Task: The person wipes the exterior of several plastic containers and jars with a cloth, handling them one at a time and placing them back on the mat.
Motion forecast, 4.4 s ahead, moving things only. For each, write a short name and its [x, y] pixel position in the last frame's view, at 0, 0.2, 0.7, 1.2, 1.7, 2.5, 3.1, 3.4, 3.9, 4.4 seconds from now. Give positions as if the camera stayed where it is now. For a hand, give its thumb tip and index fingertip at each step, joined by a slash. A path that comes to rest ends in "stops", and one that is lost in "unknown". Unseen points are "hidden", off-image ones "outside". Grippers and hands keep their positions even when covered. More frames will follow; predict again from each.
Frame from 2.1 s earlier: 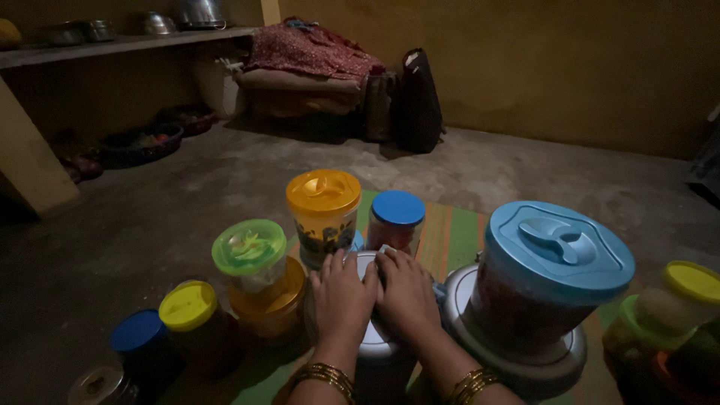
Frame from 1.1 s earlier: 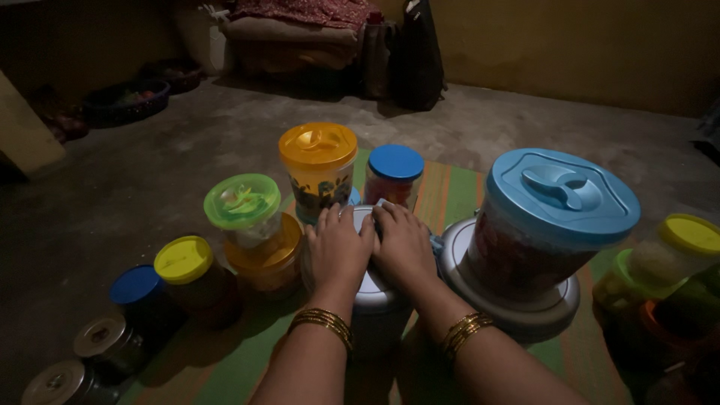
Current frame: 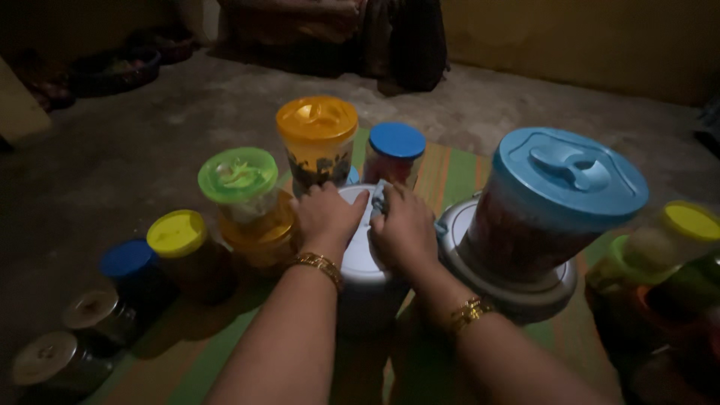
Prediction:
blue patterned cloth: [382, 200] [380, 200] [406, 164] [528, 141] [560, 141] [539, 125] [584, 166] [587, 167] [586, 183] [570, 167]
left hand: [365, 192]/[328, 191] [360, 195]/[323, 195] [378, 130]/[384, 135] [514, 154]/[493, 156] [510, 145]/[491, 141] [535, 144]/[525, 111] [584, 159]/[575, 133] [595, 178]/[554, 119] [581, 155]/[540, 101] [624, 154]/[553, 97]
right hand: [380, 215]/[389, 185] [382, 218]/[387, 188] [418, 167]/[401, 150] [528, 139]/[527, 131] [542, 135]/[548, 142] [516, 125]/[526, 113] [572, 145]/[567, 143] [606, 166]/[598, 170] [604, 184]/[594, 179] [595, 178]/[581, 162]

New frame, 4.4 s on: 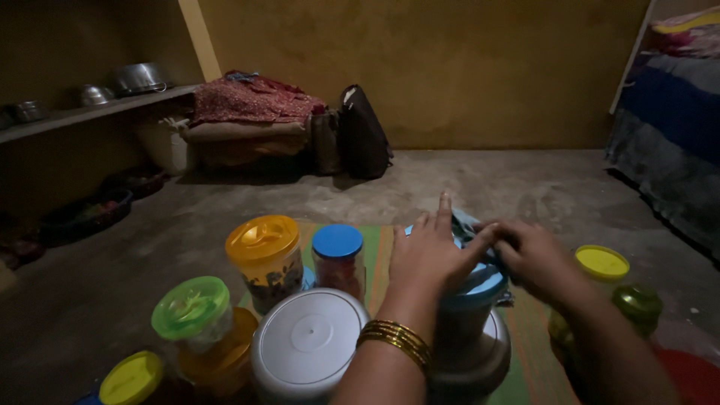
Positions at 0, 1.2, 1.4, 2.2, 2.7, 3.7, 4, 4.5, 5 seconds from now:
large clear container with light blue lid: [458, 289] [449, 288] [450, 289] [442, 279] stops
blue patterned cloth: [478, 239] [474, 233] [485, 246] [486, 240] [470, 237] [470, 229] [474, 239] [461, 213] [470, 239]
left hand: [497, 230]/[440, 189] [513, 236]/[432, 192] [515, 238]/[432, 197] [499, 284]/[448, 203] [490, 298]/[441, 221] [493, 297]/[442, 206] [493, 295]/[442, 207] [488, 287]/[443, 218] [486, 292]/[440, 208]
right hand: [498, 245]/[487, 232] [488, 236]/[477, 227] [509, 267]/[504, 248] [504, 264]/[501, 250] [485, 252]/[487, 235] [457, 223]/[456, 214] [480, 235]/[485, 230] [465, 212]/[464, 206] [466, 235]/[470, 224]

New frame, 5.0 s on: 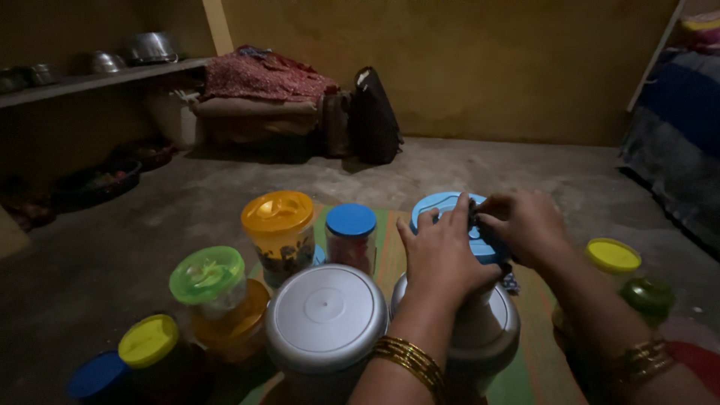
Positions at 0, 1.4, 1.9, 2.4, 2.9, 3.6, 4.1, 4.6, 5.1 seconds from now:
blue patterned cloth: [484, 224] [471, 204] [485, 217] [480, 214] [474, 215] [463, 210] [478, 224] [465, 203] [474, 226]
left hand: [500, 274]/[459, 191] [500, 276]/[446, 198] [496, 267]/[451, 204] [484, 273]/[455, 208] [481, 263]/[464, 202] [495, 271]/[470, 206] [481, 265]/[442, 200] [502, 260]/[453, 217] [491, 267]/[451, 215]
right hand: [481, 220]/[485, 209] [474, 209]/[474, 201] [494, 225]/[499, 216] [483, 222]/[495, 215] [476, 216]/[480, 206] [473, 215]/[472, 206] [487, 237]/[490, 225] [469, 203]/[466, 196] [488, 235]/[484, 223]

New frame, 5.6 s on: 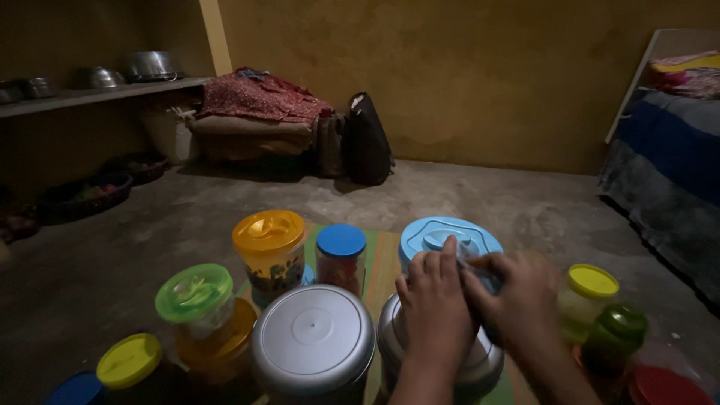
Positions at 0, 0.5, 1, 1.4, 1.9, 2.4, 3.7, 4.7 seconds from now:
blue patterned cloth: [475, 268] [453, 238] [472, 251] [456, 234] [457, 233] [467, 238] [476, 252] [466, 226]
left hand: [464, 288]/[448, 238] [483, 303]/[460, 238] [482, 298]/[450, 241] [484, 292]/[470, 252] [504, 297]/[490, 257] [483, 288]/[428, 220] [486, 290]/[428, 231] [456, 245]/[438, 242]
right hand: [464, 276]/[476, 263] [464, 238]/[465, 229] [473, 255]/[486, 247] [463, 235]/[468, 230] [468, 235]/[469, 229] [478, 244]/[483, 235] [486, 251]/[498, 247] [472, 222]/[468, 221]

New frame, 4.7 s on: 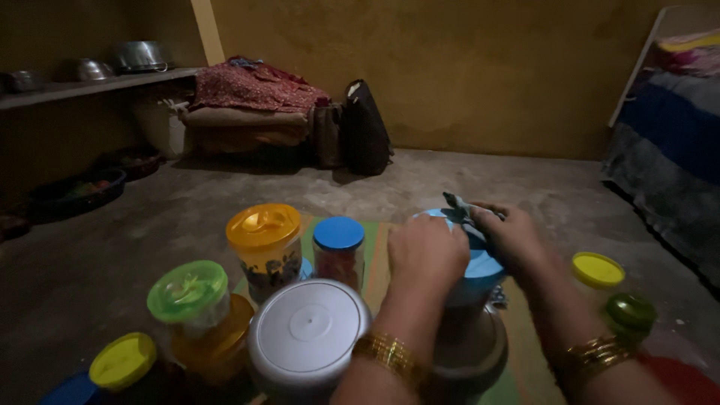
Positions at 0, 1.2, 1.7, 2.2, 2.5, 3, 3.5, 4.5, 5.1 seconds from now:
large clear container with light blue lid: [454, 279] [451, 273] [464, 284] [462, 290] [462, 293] [456, 304] [447, 296] [451, 291] [459, 296]
blue patterned cloth: [470, 217] [492, 258] [499, 239] [504, 235] [524, 248] hidden hidden hidden [521, 286]
left hand: [460, 238]/[441, 235] [478, 237]/[441, 205] [489, 249]/[462, 216] [499, 250]/[473, 221] [497, 241]/[483, 220] [499, 249]/[489, 227] [490, 244]/[472, 219] [519, 273]/[483, 225] [526, 267]/[473, 225]
right hand: [477, 213]/[472, 211] [508, 280]/[513, 255] [515, 234]/[500, 225] [519, 245]/[506, 233] [536, 270]/[531, 254] [515, 274]/[501, 267] [507, 269]/[491, 261] [514, 280]/[500, 267] [547, 268]/[535, 254]

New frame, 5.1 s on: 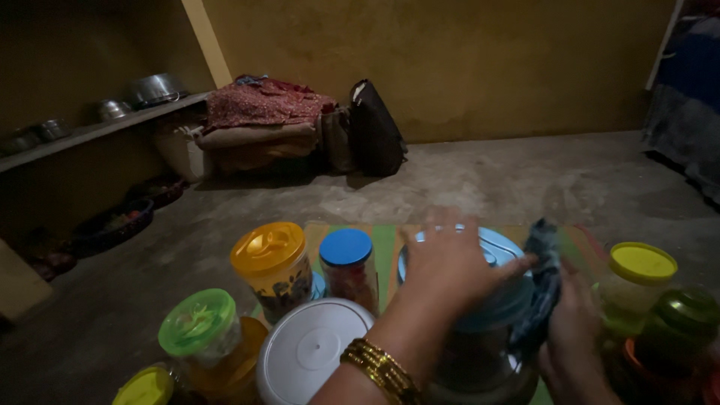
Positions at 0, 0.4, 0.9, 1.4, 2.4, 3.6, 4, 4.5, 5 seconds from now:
large clear container with light blue lid: [467, 304] [470, 299] [477, 299] [475, 295] [482, 305] [455, 323] [468, 301] [460, 300] [459, 306]
blue patterned cloth: [538, 287] [495, 236] [499, 228] [488, 226] hidden [504, 274] [511, 276] [514, 304] [509, 280]
left hand: [536, 270]/[476, 224] [507, 265]/[455, 224] [529, 269]/[453, 205] [527, 273]/[448, 194] [503, 244]/[446, 234] [456, 304]/[430, 248] [455, 235]/[423, 226] [488, 299]/[480, 242] [491, 298]/[489, 249]
right hand: [566, 265]/[551, 249] [514, 249]/[496, 228] [524, 237]/[512, 240] [505, 229]/[501, 229] [552, 271]/[524, 264] [511, 281]/[483, 286] [525, 287]/[504, 272] [514, 273]/[495, 262] [522, 282]/[516, 257]

